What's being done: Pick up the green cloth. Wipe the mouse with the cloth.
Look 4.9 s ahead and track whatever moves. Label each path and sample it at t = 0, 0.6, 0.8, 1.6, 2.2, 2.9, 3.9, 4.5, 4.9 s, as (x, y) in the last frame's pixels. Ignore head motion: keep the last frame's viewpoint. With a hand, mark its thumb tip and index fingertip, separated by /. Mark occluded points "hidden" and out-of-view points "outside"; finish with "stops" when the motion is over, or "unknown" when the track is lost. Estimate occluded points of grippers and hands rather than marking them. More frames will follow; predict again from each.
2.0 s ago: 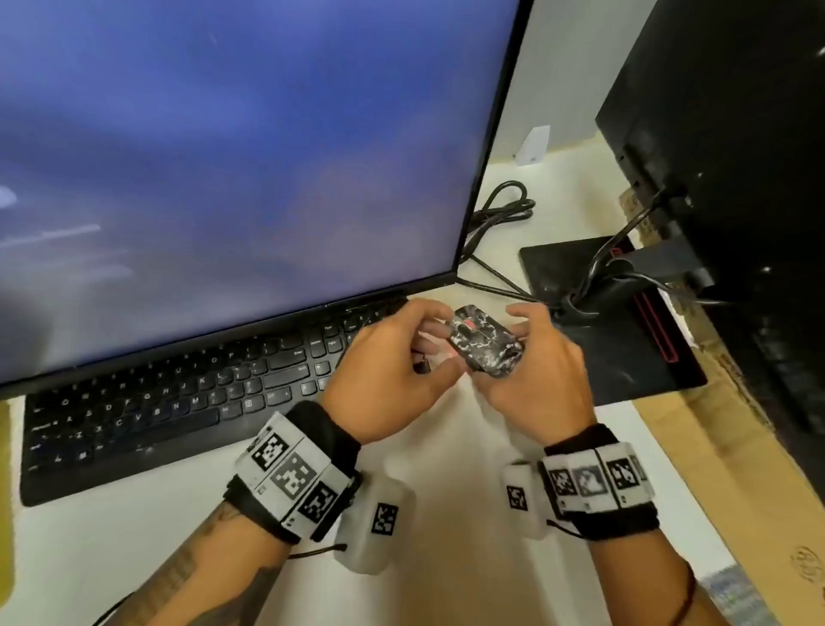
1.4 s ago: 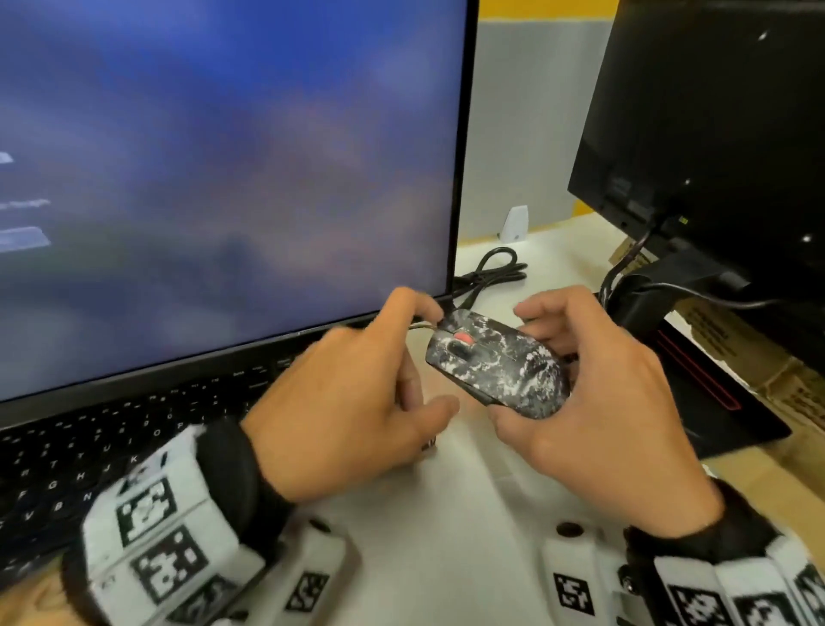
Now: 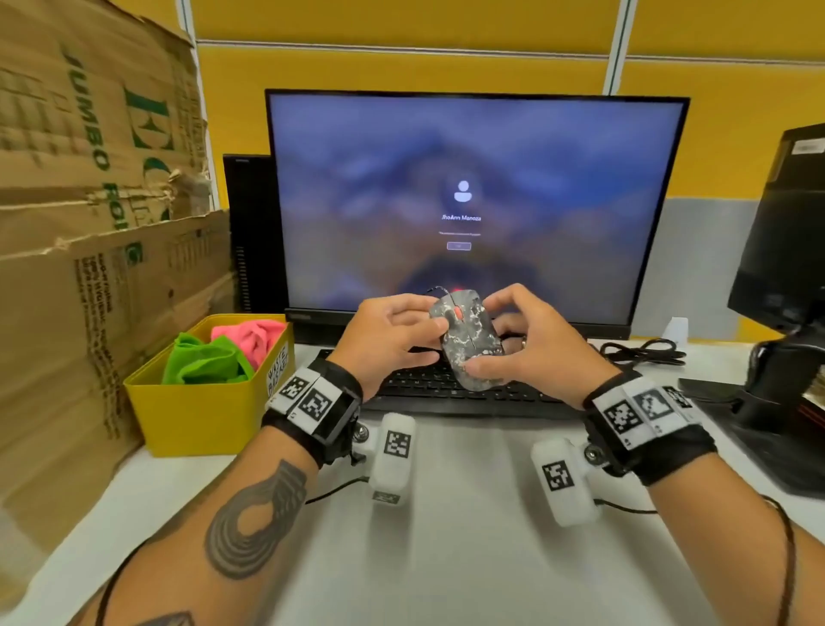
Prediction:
black wired computer mouse: (468, 338) (466, 359) (461, 363) (448, 361) (443, 375) (502, 328) (464, 350) (438, 360) (434, 353)
green microfiber cloth: (206, 361) (206, 361) (206, 361) (206, 361) (229, 361) (381, 272) (454, 433) (454, 433) (468, 422)
left hand: (445, 322)/(444, 310) (413, 319)/(417, 344) (387, 338)/(407, 334) (363, 317)/(358, 323) (214, 359)/(206, 351) (389, 206)/(337, 244) (435, 310)/(478, 344) (473, 357)/(468, 355) (458, 351)/(467, 351)
right hand: (463, 369)/(482, 317) (465, 389)/(473, 347) (460, 391)/(469, 350) (439, 375)/(449, 340) (434, 392)/(444, 353) (496, 334)/(502, 301) (479, 372)/(467, 321) (494, 361)/(495, 343) (493, 374)/(494, 368)

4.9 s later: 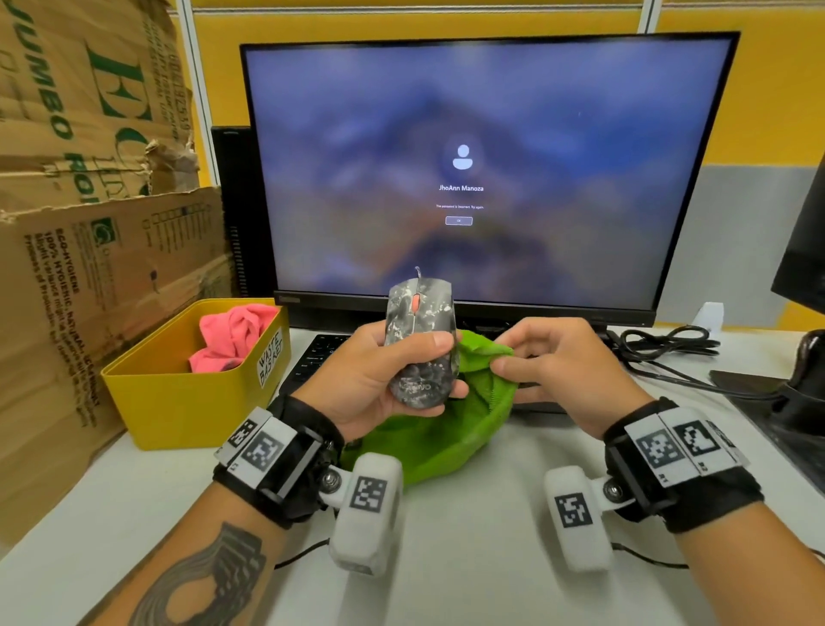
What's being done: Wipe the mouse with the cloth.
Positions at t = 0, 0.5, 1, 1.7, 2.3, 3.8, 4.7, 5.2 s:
black wired computer mouse: (421, 341) (413, 344) (418, 344) (422, 355) (421, 349) (431, 361) (436, 366) (425, 354)
green microfiber cloth: (449, 422) (481, 409) (527, 399) (492, 378) (498, 409) (476, 423) (481, 422) (492, 409)
left hand: (447, 339)/(460, 339) (443, 344)/(450, 340) (449, 345)/(453, 344) (464, 374)/(458, 368) (457, 379)/(447, 362) (462, 406)/(450, 366) (469, 411)/(459, 370) (461, 397)/(449, 357)
right hand: (492, 365)/(493, 358) (508, 321)/(507, 342) (558, 295)/(550, 294) (518, 290)/(510, 271) (536, 295)/(526, 289) (491, 329)/(454, 323) (501, 322)/(465, 318) (533, 322)/(485, 289)

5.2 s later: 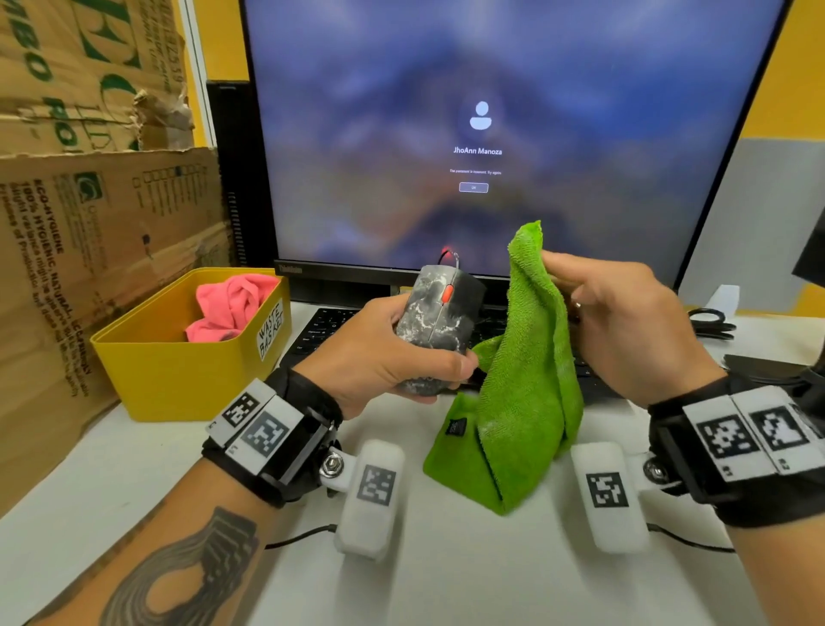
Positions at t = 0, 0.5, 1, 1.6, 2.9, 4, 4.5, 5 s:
green microfiber cloth: (522, 385) (538, 388) (527, 405) (519, 415) (518, 420) (529, 402) (515, 402) (514, 400)
left hand: (475, 373)/(463, 332) (475, 366)/(462, 339) (493, 390)/(479, 343) (482, 385)/(473, 330) (460, 296)/(473, 308) (436, 255)/(458, 294) (420, 249)/(486, 294) (415, 239)/(470, 286)
right hand: (554, 297)/(504, 260) (523, 290)/(511, 252) (502, 315)/(474, 292) (486, 330)/(453, 311) (477, 349)/(452, 339) (516, 292)/(519, 301) (500, 300)/(489, 314) (498, 301)/(480, 290)

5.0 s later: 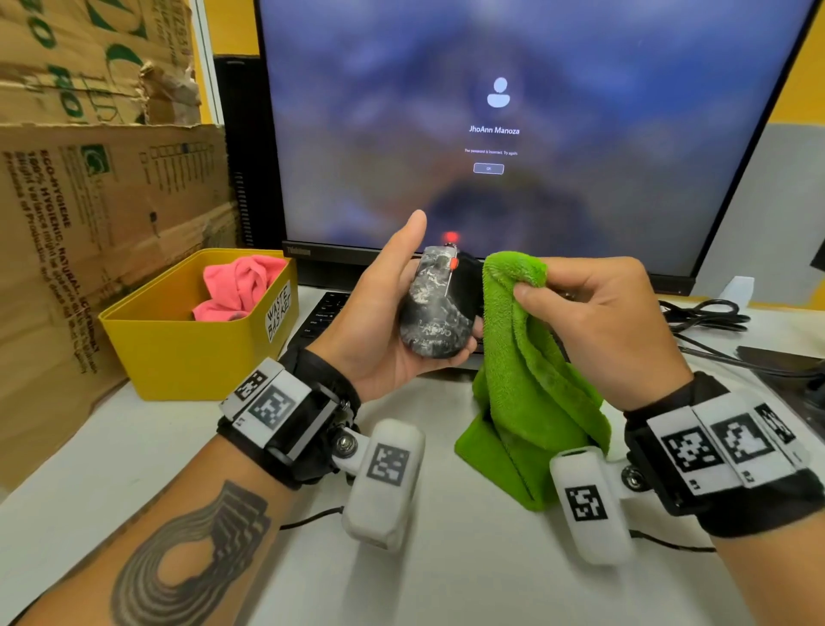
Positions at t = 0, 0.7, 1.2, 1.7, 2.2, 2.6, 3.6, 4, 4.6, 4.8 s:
green microfiber cloth: (528, 385) (527, 404) (518, 418) (515, 421) (523, 425) (524, 424) (532, 407) (528, 414) (516, 430) (525, 423)
left hand: (431, 218)/(485, 269) (427, 218)/(474, 275) (428, 225)/(478, 277) (428, 219)/(483, 289) (412, 220)/(473, 289) (414, 222)/(482, 288) (419, 214)/(491, 285) (418, 218)/(489, 291) (410, 225)/(484, 290) (404, 222)/(489, 280)
right hand: (514, 284)/(497, 272) (490, 307)/(455, 295) (472, 325)/(437, 322) (460, 338)/(431, 340) (481, 335)/(442, 335) (500, 329)/(446, 335) (513, 310)/(478, 299) (500, 314)/(459, 308) (480, 339)/(432, 344) (506, 326)/(453, 331)

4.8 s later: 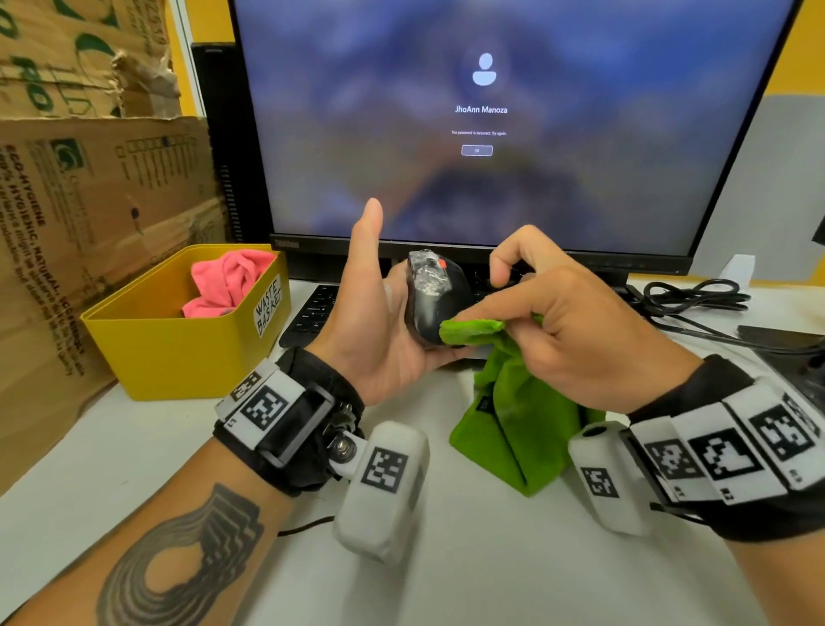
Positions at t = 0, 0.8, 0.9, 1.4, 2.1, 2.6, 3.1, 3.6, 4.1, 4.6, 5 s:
black wired computer mouse: (438, 298) (431, 296) (435, 297) (451, 307) (445, 298) (444, 300) (443, 299) (447, 306) (447, 309) (446, 313) (444, 316)
green microfiber cloth: (518, 410) (516, 413) (519, 413) (516, 414) (536, 374) (551, 356) (550, 362) (549, 375) (542, 372) (529, 392) (526, 399)
left hand: (389, 208)/(480, 266) (383, 198)/(466, 265) (384, 202)/(469, 265) (408, 217)/(487, 288) (386, 203)/(469, 236) (388, 206)/(472, 237) (393, 206)/(478, 237) (407, 207)/(489, 253) (418, 209)/(497, 264) (414, 205)/(506, 264) (422, 209)/(500, 276)
right hand: (497, 312)/(443, 319) (494, 317)/(438, 331) (504, 316)/(449, 334) (479, 319)/(429, 326) (543, 264)/(523, 258) (584, 216)/(556, 238) (568, 229)/(549, 254) (541, 287)/(578, 236) (526, 251)/(529, 212) (497, 282)/(491, 271) (487, 291)/(478, 282)

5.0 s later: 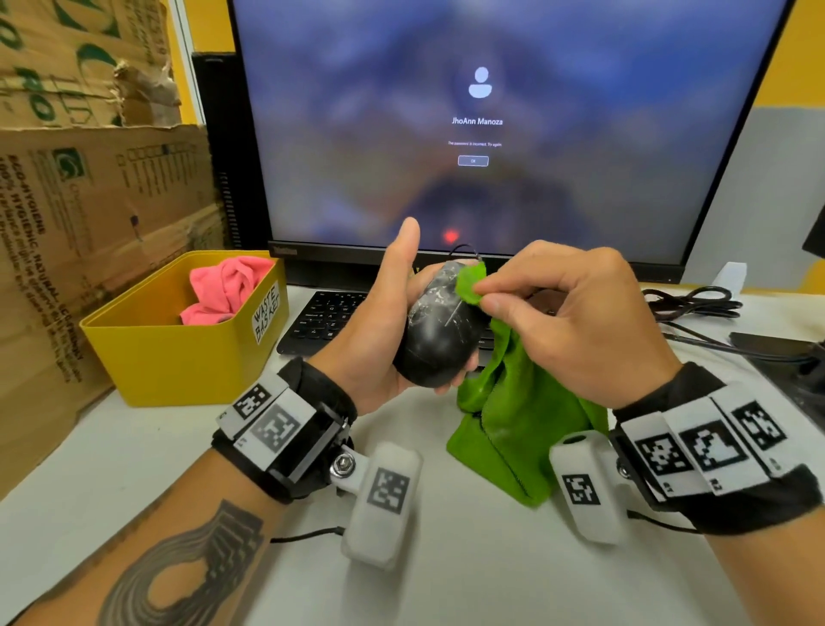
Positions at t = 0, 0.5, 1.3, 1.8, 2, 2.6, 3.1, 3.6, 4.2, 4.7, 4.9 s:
black wired computer mouse: (441, 324) (441, 328) (455, 345) (459, 347) (454, 345) (454, 346) (449, 338) (443, 329) (441, 331) (439, 327) (456, 336)
green microfiber cloth: (521, 407) (521, 410) (524, 414) (526, 413) (523, 415) (519, 422) (519, 425) (520, 418) (514, 425) (511, 427) (521, 414)
left hand: (419, 220)/(495, 285) (420, 227)/(495, 284) (440, 237)/(515, 311) (448, 239)/(514, 316) (440, 237)/(512, 311) (426, 232)/(508, 309) (411, 229)/(500, 297) (402, 222)/(493, 280) (401, 222)/(498, 283) (399, 219)/(496, 281) (420, 230)/(507, 286)
right hand: (483, 300)/(474, 291) (480, 301)/(471, 292) (497, 311)/(480, 313) (507, 307)/(491, 308) (490, 311)/(473, 310) (476, 325)/(448, 319) (474, 338)/(448, 339) (489, 323)/(470, 322) (472, 336)/(453, 340) (469, 341)/(446, 346) (500, 316)/(478, 313)

